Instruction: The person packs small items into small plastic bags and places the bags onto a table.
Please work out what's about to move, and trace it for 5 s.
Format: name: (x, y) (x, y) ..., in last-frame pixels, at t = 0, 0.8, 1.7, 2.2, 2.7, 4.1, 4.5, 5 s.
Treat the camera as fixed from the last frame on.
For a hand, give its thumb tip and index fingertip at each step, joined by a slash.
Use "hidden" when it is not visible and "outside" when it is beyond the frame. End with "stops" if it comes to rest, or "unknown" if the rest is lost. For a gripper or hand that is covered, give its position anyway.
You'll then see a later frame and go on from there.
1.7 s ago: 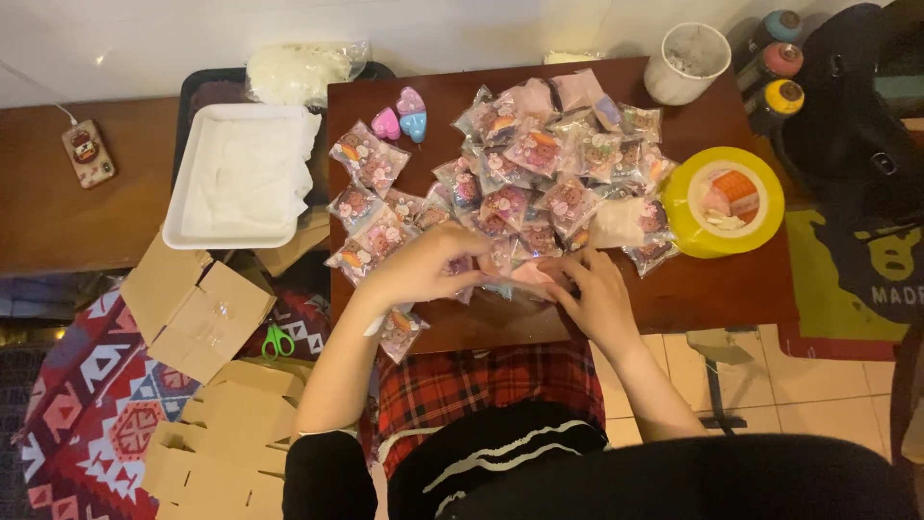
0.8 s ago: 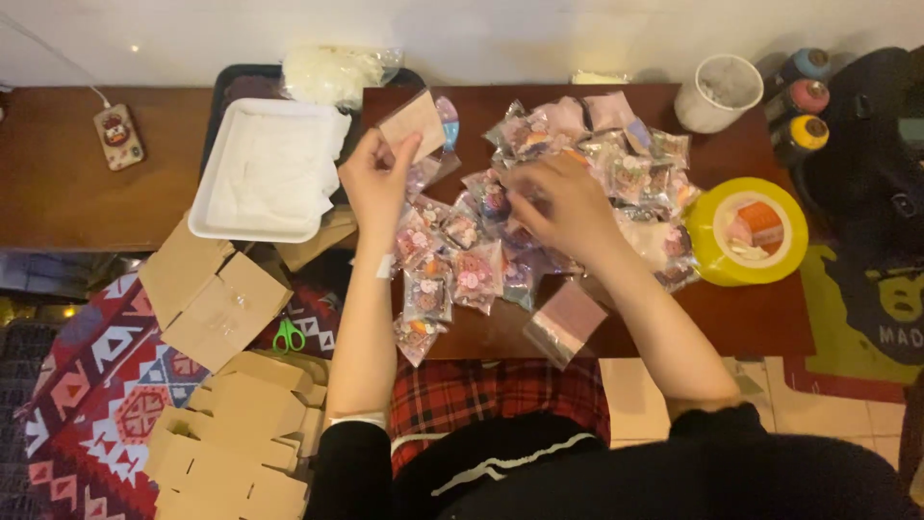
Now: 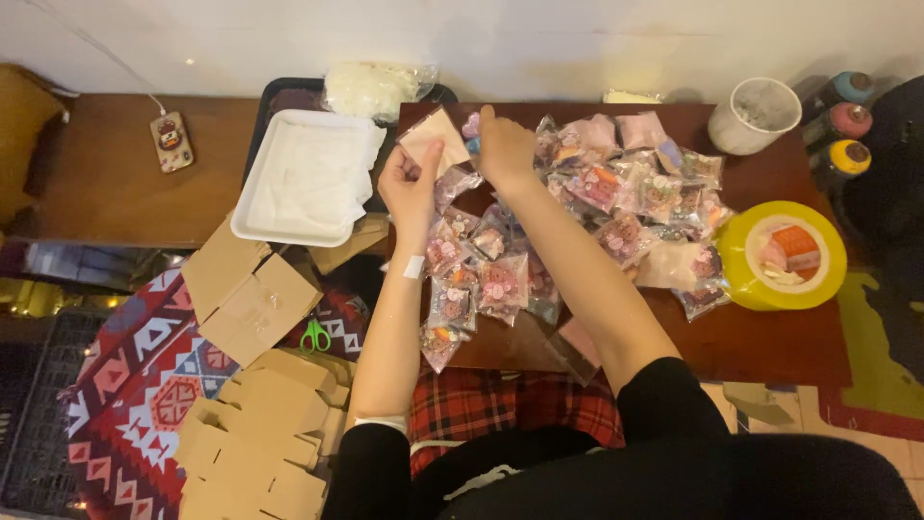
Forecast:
blue heart-shaped trinket: (474, 144) (512, 220) (531, 223) (544, 216) (528, 204) (539, 206) (540, 212) hidden
small plastic bag with beige backing: (435, 146) (477, 167) (502, 199) (503, 207) (493, 208) (522, 216) (528, 229) (530, 235)
left hand: (436, 148)/(430, 157) (480, 169)/(471, 177) (509, 218)/(503, 198) (525, 228)/(514, 195) (527, 223)/(497, 182) (523, 231)/(523, 194) (525, 229)/(522, 199) (518, 215)/(516, 208)
right hand: (475, 154)/(487, 125) (521, 240)/(521, 205) (546, 218)/(532, 208) (552, 221)/(564, 210) (537, 237)/(548, 204) (546, 228)/(574, 191) (559, 218)/(561, 206) (562, 212)/(562, 203)

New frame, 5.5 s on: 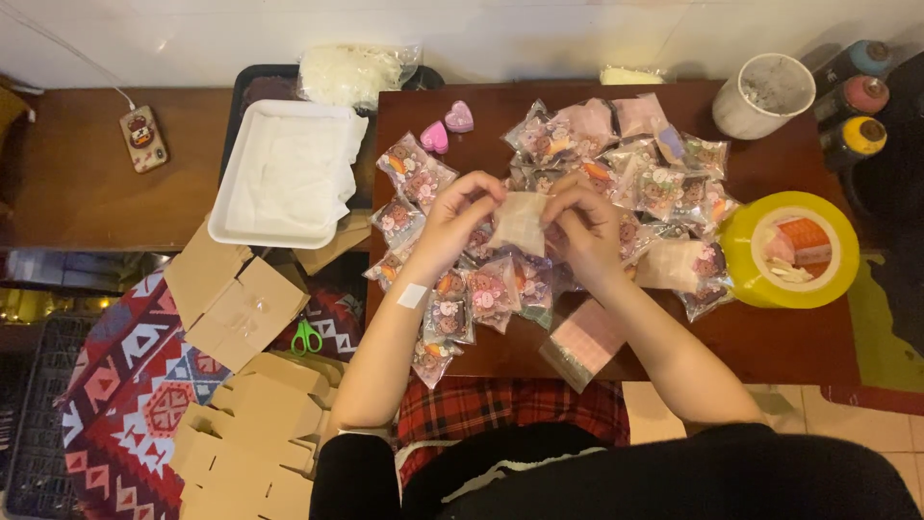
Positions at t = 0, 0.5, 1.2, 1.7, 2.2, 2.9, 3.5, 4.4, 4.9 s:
small plastic bag with beige backing: (520, 221) (515, 218) (575, 185) (644, 189) stops
small plastic bag with pink backing: hidden hidden hidden hidden (598, 346) (601, 332) (582, 342) (428, 155) (391, 161)
stack of empty pink plastic bags: (583, 342) (583, 342) (583, 342) (583, 342) (583, 342) (599, 341) (587, 356) (609, 350) (607, 362)
left hand: (495, 201)/(498, 200) (498, 200)/(498, 186) (442, 160)/(431, 139) (443, 158)/(437, 143) (437, 154)/(438, 150) (564, 335)/(575, 296) (555, 344)/(562, 337) (425, 174)/(417, 168) (392, 163)/(385, 173)
right hand: (552, 210)/(551, 219) (555, 213)/(541, 216) (589, 185)/(586, 181) (615, 217)/(629, 204) (608, 337)/(624, 307) (626, 314)/(632, 308) (594, 342)/(598, 327) (613, 312)/(614, 304) (483, 154)/(466, 123)

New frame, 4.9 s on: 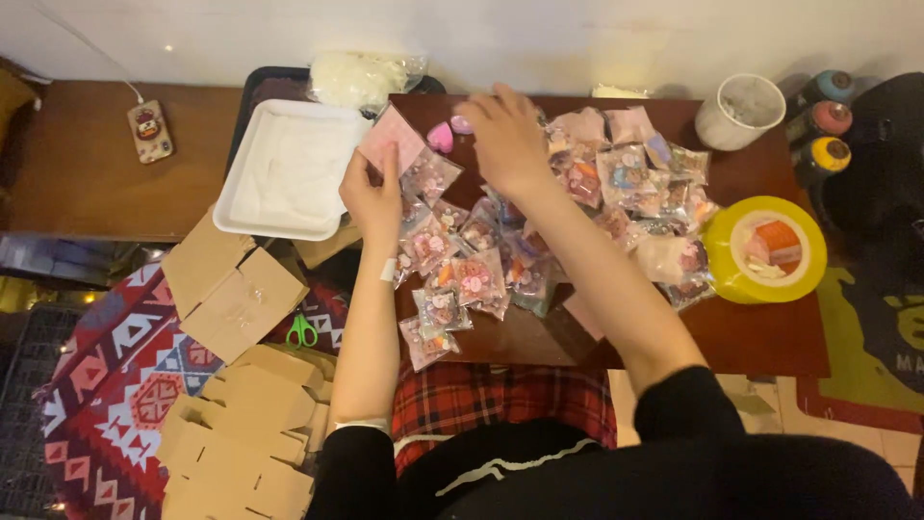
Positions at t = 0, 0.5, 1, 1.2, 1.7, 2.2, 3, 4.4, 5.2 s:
bright pink heart-shaped trinket: (440, 137) (433, 119) (500, 227) (500, 226) (499, 219) (507, 223) (501, 216) hidden hidden
small plastic bag with pink backing: (391, 143) (407, 151) (438, 177) (451, 195) (463, 193) (481, 202) (483, 213) (508, 229) (512, 226)
left hand: (392, 145)/(384, 155) (395, 148)/(391, 148) (437, 182)/(423, 161) (452, 193)/(441, 179) (463, 194)/(455, 191) (487, 215)/(484, 190) (490, 225)/(468, 206) (496, 235)/(483, 224) (488, 215)/(493, 193)
right hand: (478, 141)/(462, 110) (437, 123)/(434, 115) (494, 250)/(502, 218) (498, 244)/(512, 219) (498, 239)/(507, 217) (502, 240)/(518, 209) (513, 234)/(542, 192) (530, 222)/(536, 211) (542, 209)/(538, 195)

